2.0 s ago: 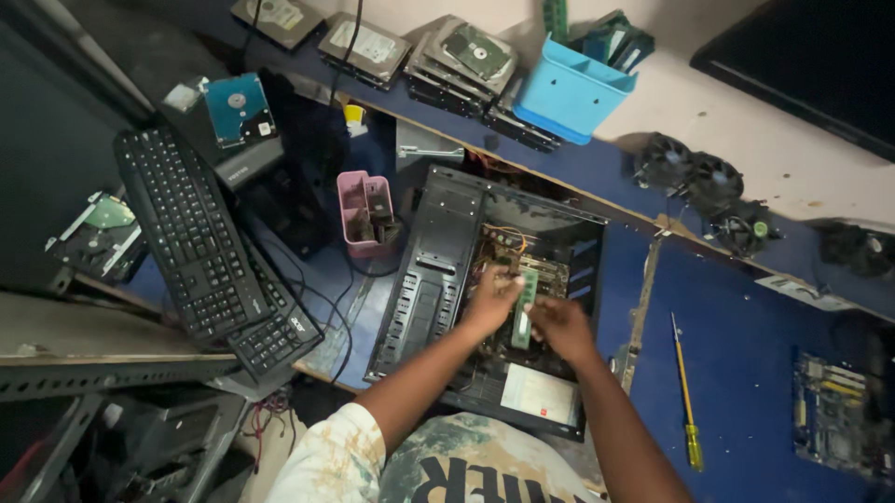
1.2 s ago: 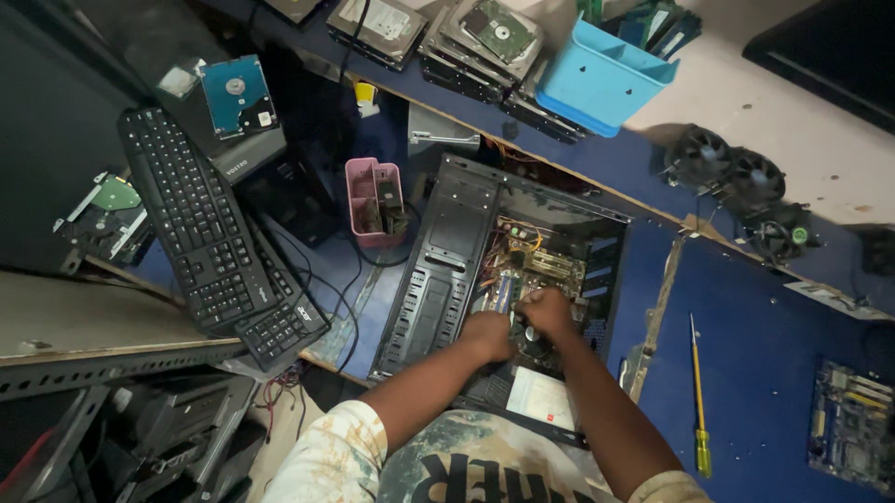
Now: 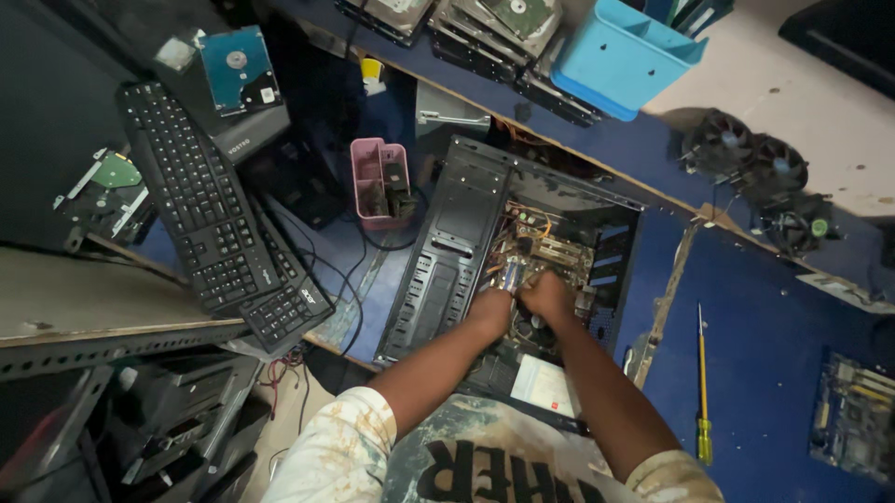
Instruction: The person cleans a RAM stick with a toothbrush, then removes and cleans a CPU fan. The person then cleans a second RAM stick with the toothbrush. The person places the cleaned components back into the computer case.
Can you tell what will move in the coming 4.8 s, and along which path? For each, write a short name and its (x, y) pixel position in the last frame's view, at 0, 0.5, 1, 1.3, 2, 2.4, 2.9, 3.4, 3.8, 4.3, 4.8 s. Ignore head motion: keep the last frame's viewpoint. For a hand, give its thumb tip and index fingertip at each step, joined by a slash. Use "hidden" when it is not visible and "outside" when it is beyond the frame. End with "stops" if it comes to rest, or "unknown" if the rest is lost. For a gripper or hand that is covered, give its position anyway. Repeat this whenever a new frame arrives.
left hand: (502, 307)/(504, 305) (501, 320)/(500, 311) (502, 332)/(499, 316) (503, 320)/(502, 311) (503, 312)/(503, 307) (514, 294)/(505, 298) (517, 303)/(511, 303) (509, 300)/(505, 300) (498, 311)/(497, 312) stops
right hand: (519, 292)/(527, 291) (514, 291)/(524, 293) (518, 289)/(529, 295) (516, 290)/(527, 294) (511, 289)/(524, 262) (519, 289)/(524, 280) (514, 296)/(521, 283) (518, 297)/(523, 281) (527, 263)/(533, 259) (524, 268)/(527, 259) (522, 267)/(526, 256)

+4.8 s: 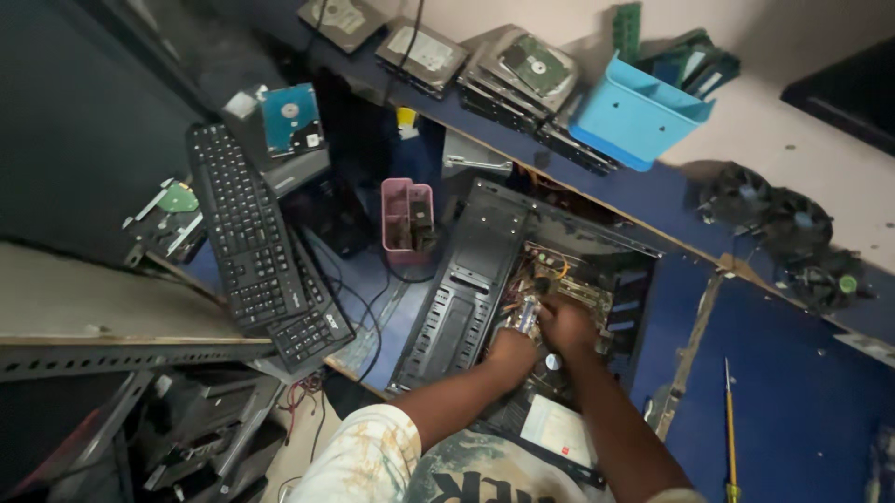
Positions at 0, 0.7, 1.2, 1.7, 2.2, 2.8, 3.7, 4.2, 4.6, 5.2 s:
green RAM stick with white label: (531, 323) (520, 344) (520, 344) (520, 344) hidden hidden hidden hidden hidden hidden
green RAM stick with dark chips and white label: hidden hidden hidden (480, 292) (593, 458) (708, 487) (662, 457) (573, 420) (545, 433) (546, 368)
left hand: (521, 355)/(519, 358) (417, 261)/(414, 234) (422, 244)/(417, 237) (426, 263)/(434, 258) (611, 428)/(619, 410) (635, 483)/(648, 459) (599, 447)/(611, 423) (545, 393)/(554, 377) (541, 390)/(540, 378) (546, 355)/(537, 351)
right hand: (539, 310)/(544, 298) (568, 383)/(573, 366) (562, 391)/(566, 375) (572, 391)/(573, 372) (592, 461)/(582, 454) (686, 481)/(673, 470) (655, 469)/(647, 450) (599, 453)/(591, 443) (549, 450)/(546, 441) (558, 398)/(561, 387)

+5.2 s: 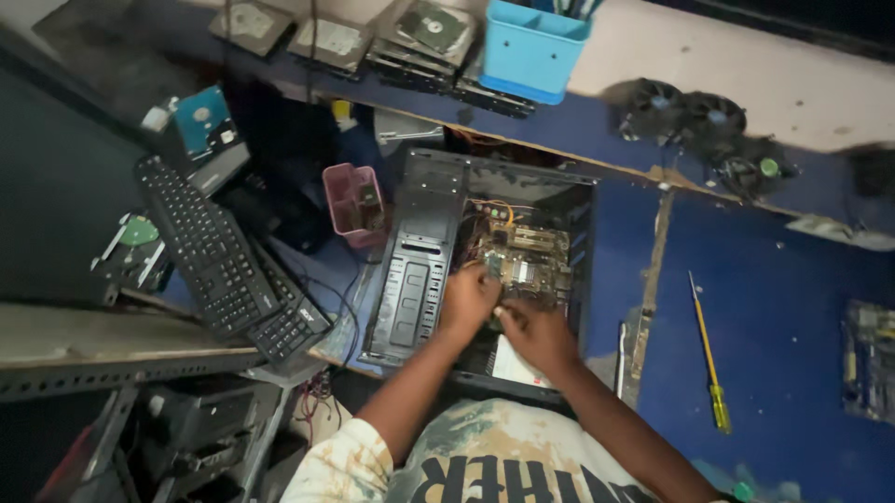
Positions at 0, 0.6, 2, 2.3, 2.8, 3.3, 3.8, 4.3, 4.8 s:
left hand: (494, 283)/(488, 282) (481, 281)/(479, 280) (488, 282)/(486, 279) (489, 282)/(485, 280) (486, 285)/(485, 284) (490, 281)/(486, 281) (482, 285)/(484, 279) (480, 300)/(487, 292) (477, 291)/(480, 283)

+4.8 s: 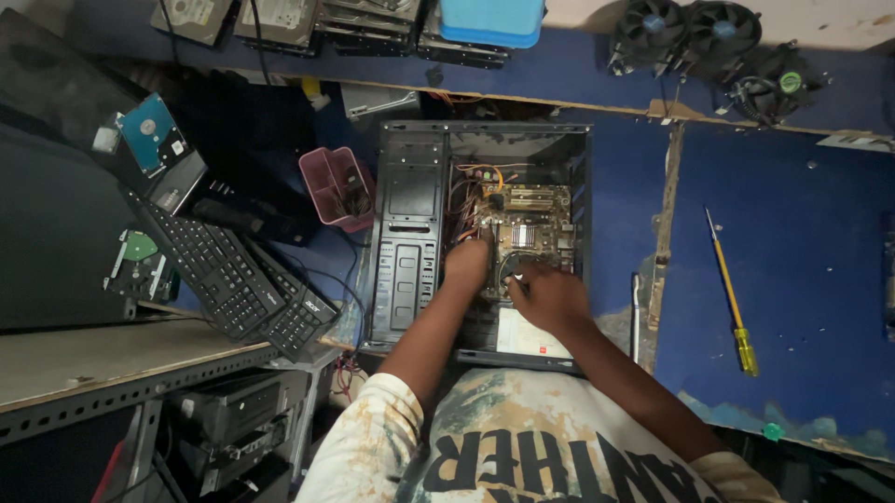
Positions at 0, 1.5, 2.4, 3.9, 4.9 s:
green RAM stick with dark chips and white label: (492, 253) (492, 248) (457, 256) (452, 263) (456, 268)
left hand: (478, 253)/(481, 244) (486, 264)/(486, 241) (451, 276)/(447, 250) (447, 284)/(443, 259) (450, 290)/(446, 272)

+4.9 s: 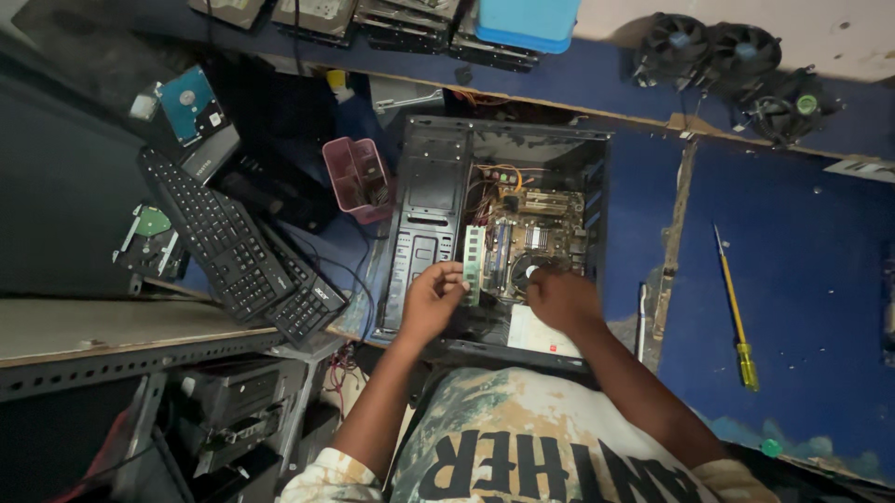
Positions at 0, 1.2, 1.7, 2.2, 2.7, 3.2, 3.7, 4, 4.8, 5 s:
green RAM stick with dark chips and white label: (473, 265) (354, 204) (367, 189) hidden hidden hidden hidden hidden hidden hidden
bright green RAM stick with white label: hidden hidden hidden hidden hidden (480, 246) (497, 270) (505, 270) (511, 297) (500, 281)
left hand: (465, 286)/(462, 269) (343, 211)/(351, 204) (358, 171)/(367, 178) (366, 161)/(355, 144) (338, 135)/(337, 139) (413, 220)/(424, 210) (468, 246)/(467, 219) (495, 282)/(499, 257) (506, 298)/(508, 288) (497, 277)/(496, 264)
right hand: (534, 286)/(535, 286) (528, 278)/(529, 274) (524, 279)/(527, 273) (525, 279)/(526, 271) (527, 280)/(529, 269) (532, 282)/(533, 265) (521, 302)/(514, 300) (518, 311)/(512, 310) (515, 318)/(512, 296) (534, 301)/(536, 285)

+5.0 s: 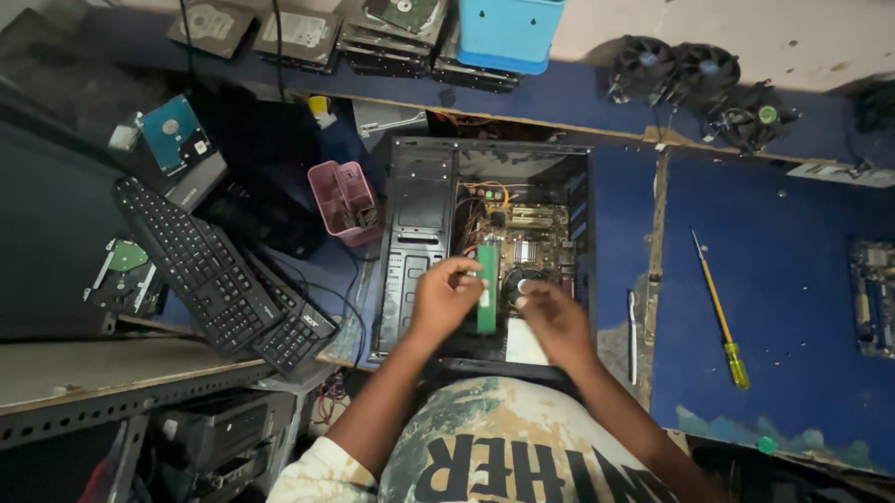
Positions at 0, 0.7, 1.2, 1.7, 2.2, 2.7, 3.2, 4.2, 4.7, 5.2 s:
bright green RAM stick with white label: (487, 289) (491, 265) (491, 259) (492, 259) (493, 259) (493, 260) (496, 265) (494, 268) hidden hidden
left hand: (483, 286)/(481, 273) (481, 264)/(483, 263) (488, 265)/(488, 255) (487, 265)/(486, 255) (487, 265)/(486, 257) (486, 264)/(486, 257) (493, 265)/(489, 257) (482, 270)/(485, 264) (490, 269)/(491, 268) (484, 274)/(490, 269)
right hand: (521, 307)/(521, 291) (553, 290)/(555, 280) (559, 287)/(560, 278) (559, 287)/(560, 279) (558, 288)/(560, 282) (556, 290)/(559, 282) stops

